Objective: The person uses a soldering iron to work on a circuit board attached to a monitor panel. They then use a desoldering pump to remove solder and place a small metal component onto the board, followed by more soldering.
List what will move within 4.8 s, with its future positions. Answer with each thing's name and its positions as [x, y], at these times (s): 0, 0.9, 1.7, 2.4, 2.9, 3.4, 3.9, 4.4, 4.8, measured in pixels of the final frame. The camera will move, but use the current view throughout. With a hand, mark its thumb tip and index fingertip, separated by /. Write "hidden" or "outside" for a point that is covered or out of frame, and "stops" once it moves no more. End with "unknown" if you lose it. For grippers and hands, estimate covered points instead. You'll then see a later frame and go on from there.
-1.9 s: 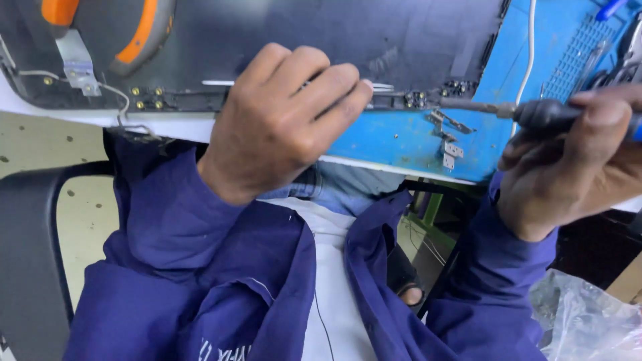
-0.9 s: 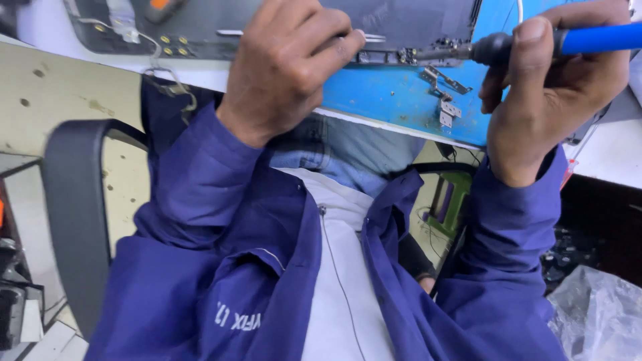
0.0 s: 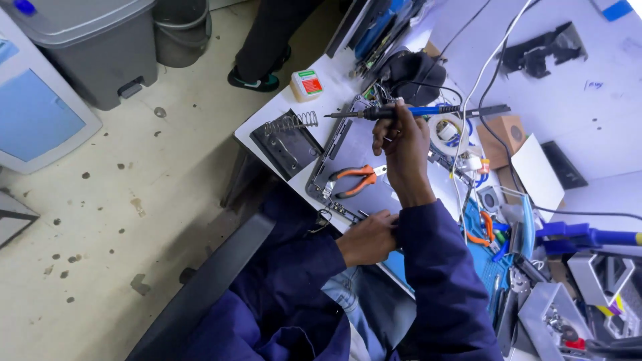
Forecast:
blue-handled soldering iron: [403, 111] [356, 117] [351, 116] [343, 115] stops
small green screwdriver: [496, 288] [496, 288] [496, 288] [496, 288] [496, 288] [496, 288] [482, 302] [507, 301] [496, 303]
left hand: [387, 237]/[393, 245] [401, 241]/[398, 245] [354, 246]/[355, 250] [391, 241]/[394, 244] [386, 241]/[402, 246] [390, 232]/[416, 240] [400, 232]/[421, 238] [404, 233]/[429, 229] [412, 239]/[419, 237]
right hand: [401, 103]/[385, 111] [348, 110]/[335, 119] [345, 110]/[332, 117] [337, 112]/[326, 113] [440, 204]/[449, 167] [518, 305]/[522, 298] [484, 316]/[487, 305] [514, 313]/[514, 296] [510, 305]/[505, 302]

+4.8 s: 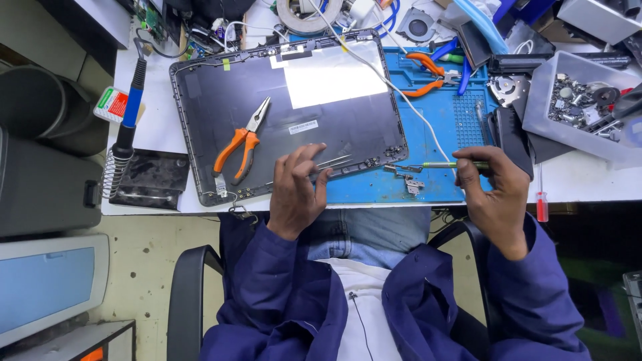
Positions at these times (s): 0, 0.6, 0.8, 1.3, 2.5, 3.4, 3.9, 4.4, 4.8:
small green screwdriver: [448, 165] [393, 124] [390, 133] [388, 145] [383, 147] [381, 152] [384, 147] stops
left hand: [326, 166]/[319, 167] [356, 155]/[357, 126] [360, 159]/[354, 124] [364, 171]/[359, 128] [366, 169]/[361, 130] [378, 158]/[373, 118] [384, 157]/[377, 115] [378, 154]/[377, 113] [377, 155]/[375, 114]
right hand: [461, 159]/[457, 157] [383, 125]/[389, 120] [390, 130]/[388, 128] [385, 143]/[382, 144] [373, 145]/[372, 141] [383, 147]/[384, 142] [386, 144]/[380, 134] [387, 142]/[378, 131] [383, 146]/[379, 132]

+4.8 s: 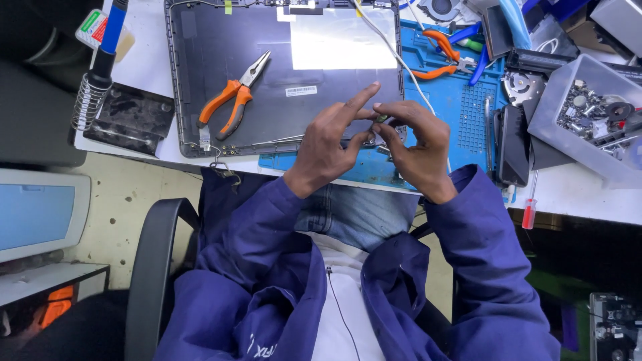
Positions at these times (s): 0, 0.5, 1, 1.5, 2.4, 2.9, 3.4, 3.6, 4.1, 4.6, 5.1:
blue-handled soldering iron: [106, 49] [106, 49] [106, 49] [106, 49] [106, 49] [106, 49] [106, 49] [106, 49] [106, 49] [110, 39] [134, 20]
small green screwdriver: [379, 119] [380, 117] [388, 115] [457, 136] [447, 157] [438, 157] [453, 157] [470, 152] [461, 136] [443, 134] [443, 134]
left hand: [372, 131]/[376, 85] [373, 129]/[377, 88] [355, 131]/[356, 92] [351, 143]/[353, 108] [351, 143]/[351, 109] [423, 171]/[432, 119] [424, 170]/[430, 116] [391, 162]/[391, 107] [296, 134]/[261, 92] [137, 55]/[79, 18] [154, 25]/outside
right hand: [379, 122]/[377, 105] [379, 121]/[380, 104] [392, 114]/[398, 99] [466, 133]/[484, 133] [447, 157]/[466, 161] [435, 159]/[447, 157] [449, 157]/[462, 160] [472, 156]/[485, 160] [466, 154]/[467, 158] [459, 152]/[466, 152] [458, 150]/[464, 147]

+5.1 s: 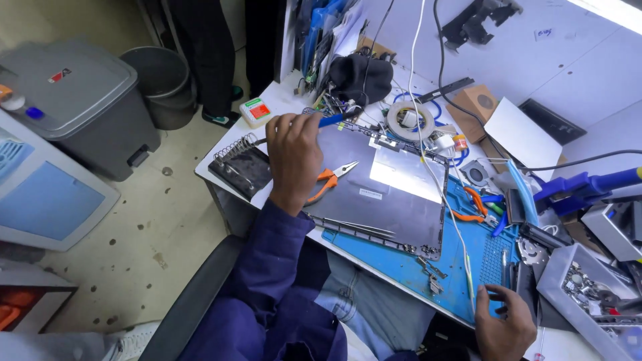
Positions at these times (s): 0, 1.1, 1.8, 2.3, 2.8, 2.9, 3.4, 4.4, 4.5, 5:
blue-handled soldering iron: [309, 125] [495, 270] [526, 295] [514, 289] [507, 285] [504, 283] [501, 281] [497, 273] [496, 272] [496, 266]
left hand: [313, 130]/[321, 118] [472, 268]/[508, 255] [412, 247]/[420, 228] [410, 251]/[415, 226] [403, 249]/[413, 226] stops
right hand: [483, 288]/[488, 287] [474, 267]/[475, 260] [522, 289]/[511, 286] [503, 282]/[504, 291] [492, 276]/[491, 280] [489, 275]/[489, 279] [488, 273]/[487, 278] [483, 266]/[484, 271] [484, 265]/[484, 270] [486, 257]/[482, 265]

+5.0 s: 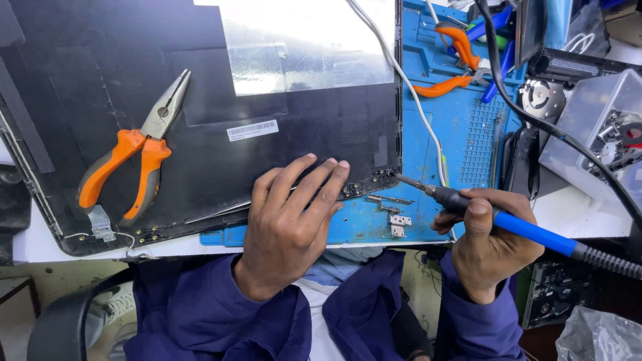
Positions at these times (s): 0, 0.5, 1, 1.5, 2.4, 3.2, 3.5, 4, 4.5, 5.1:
blue-handled soldering iron: [494, 216] [495, 214] [494, 215] [493, 216] [511, 215] [484, 222] [480, 223] [485, 217] [485, 217] [484, 209]
right hand: [477, 201]/[468, 194] [479, 199]/[467, 192] [479, 199]/[467, 194] [478, 198]/[466, 193] [481, 200]/[491, 197] [455, 206]/[469, 201] [453, 207]/[463, 202] [461, 201]/[463, 197] [461, 202]/[463, 197] [459, 193]/[460, 193]

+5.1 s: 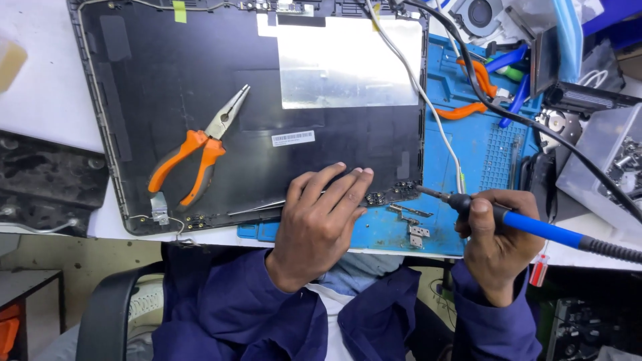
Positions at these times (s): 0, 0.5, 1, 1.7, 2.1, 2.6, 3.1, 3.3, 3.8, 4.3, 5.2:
blue-handled soldering iron: [504, 217] [503, 221] [502, 221] [501, 222] [501, 224] [509, 226] [504, 226] [498, 228] [493, 233] [502, 233] [500, 231]
right hand: [480, 201]/[481, 203] [482, 204]/[482, 206] [481, 204]/[482, 206] [479, 206]/[482, 206] [478, 207]/[482, 208] [486, 210]/[491, 210] [480, 210]/[486, 210] [476, 213]/[484, 211] [468, 217]/[475, 213] [477, 216]/[487, 215] [476, 215]/[484, 213]

